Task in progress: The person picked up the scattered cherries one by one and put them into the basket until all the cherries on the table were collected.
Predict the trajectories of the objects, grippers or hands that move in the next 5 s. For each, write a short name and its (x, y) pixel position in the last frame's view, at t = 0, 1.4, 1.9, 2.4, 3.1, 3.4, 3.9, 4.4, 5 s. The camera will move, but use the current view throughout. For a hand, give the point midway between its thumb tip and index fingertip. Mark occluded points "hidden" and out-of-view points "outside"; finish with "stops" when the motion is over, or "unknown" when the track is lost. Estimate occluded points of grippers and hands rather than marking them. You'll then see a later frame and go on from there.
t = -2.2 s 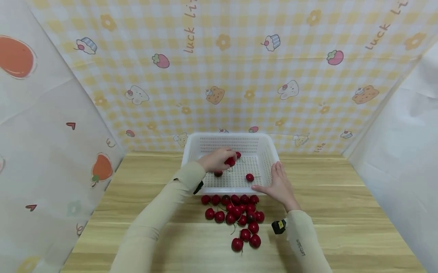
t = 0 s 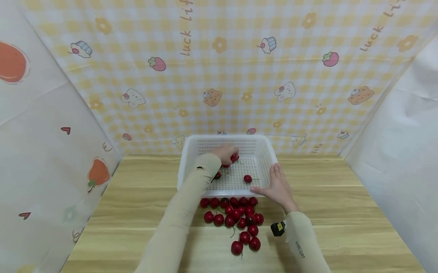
red cherry: (234, 158) (234, 168) stops
red cherry: (237, 248) (237, 248) (237, 248) (237, 248) (237, 249) (237, 249) (237, 249) (236, 243) (225, 204)
left hand: (231, 161) (238, 163) (230, 185) (234, 237) (240, 255) (239, 256) (239, 255) (238, 251) (227, 207)

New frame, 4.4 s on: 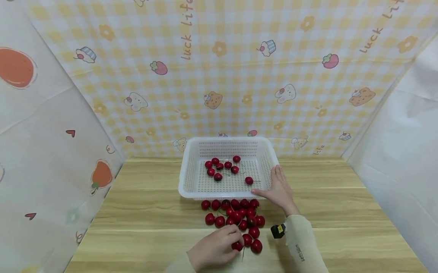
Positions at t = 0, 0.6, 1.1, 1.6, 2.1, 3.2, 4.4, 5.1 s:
red cherry: (237, 244) (226, 205) (226, 165) (226, 149) (226, 151) hidden (229, 164) (229, 164)
left hand: (238, 252) (227, 208) (227, 170) (227, 152) (226, 153) (240, 160) (256, 249) (258, 256)

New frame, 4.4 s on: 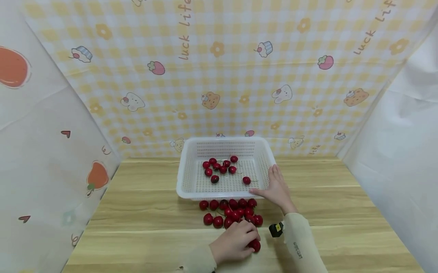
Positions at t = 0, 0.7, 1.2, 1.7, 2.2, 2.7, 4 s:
red cherry: (255, 245) (256, 249) (260, 247) (258, 236) (246, 207) (237, 170) (244, 156)
left hand: (255, 248) (257, 255) (262, 254) (259, 241) (247, 211) (237, 174) (243, 158)

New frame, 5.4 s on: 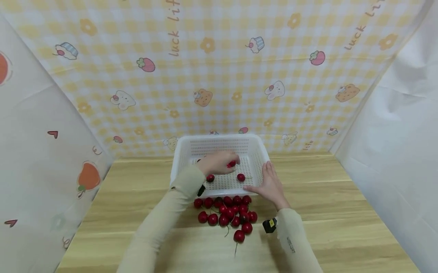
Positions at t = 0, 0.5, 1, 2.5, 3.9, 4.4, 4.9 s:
red cherry: (239, 236) (239, 236) (239, 236) (241, 236) (234, 204) (222, 156) (218, 144)
left hand: (234, 169) (220, 203) (237, 232) (244, 241) (238, 209) (225, 162) (219, 148)

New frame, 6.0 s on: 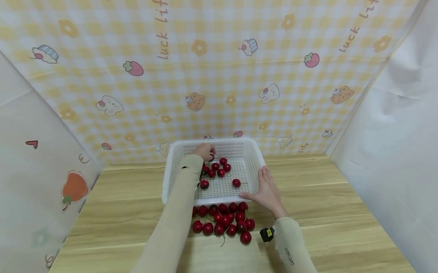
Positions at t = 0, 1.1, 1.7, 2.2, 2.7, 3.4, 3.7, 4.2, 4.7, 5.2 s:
red cherry: (246, 237) (246, 237) (246, 237) (246, 237) (246, 237) (242, 238) (242, 239) (244, 232) (248, 199) (239, 154)
left hand: (211, 156) (180, 179) (182, 182) (182, 182) unknown

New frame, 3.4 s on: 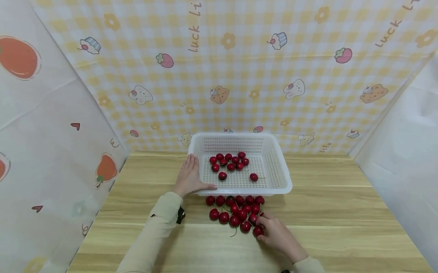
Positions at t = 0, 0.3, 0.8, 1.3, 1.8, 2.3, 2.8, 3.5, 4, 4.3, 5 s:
red cherry: (258, 231) (258, 232) (262, 225) (268, 193) (261, 149) (258, 152) (258, 160) (256, 169) stops
right hand: (255, 234) (255, 234) (259, 229) (265, 197) (259, 152) (258, 153) (257, 161) (249, 147) (252, 181) (250, 210) (241, 233)

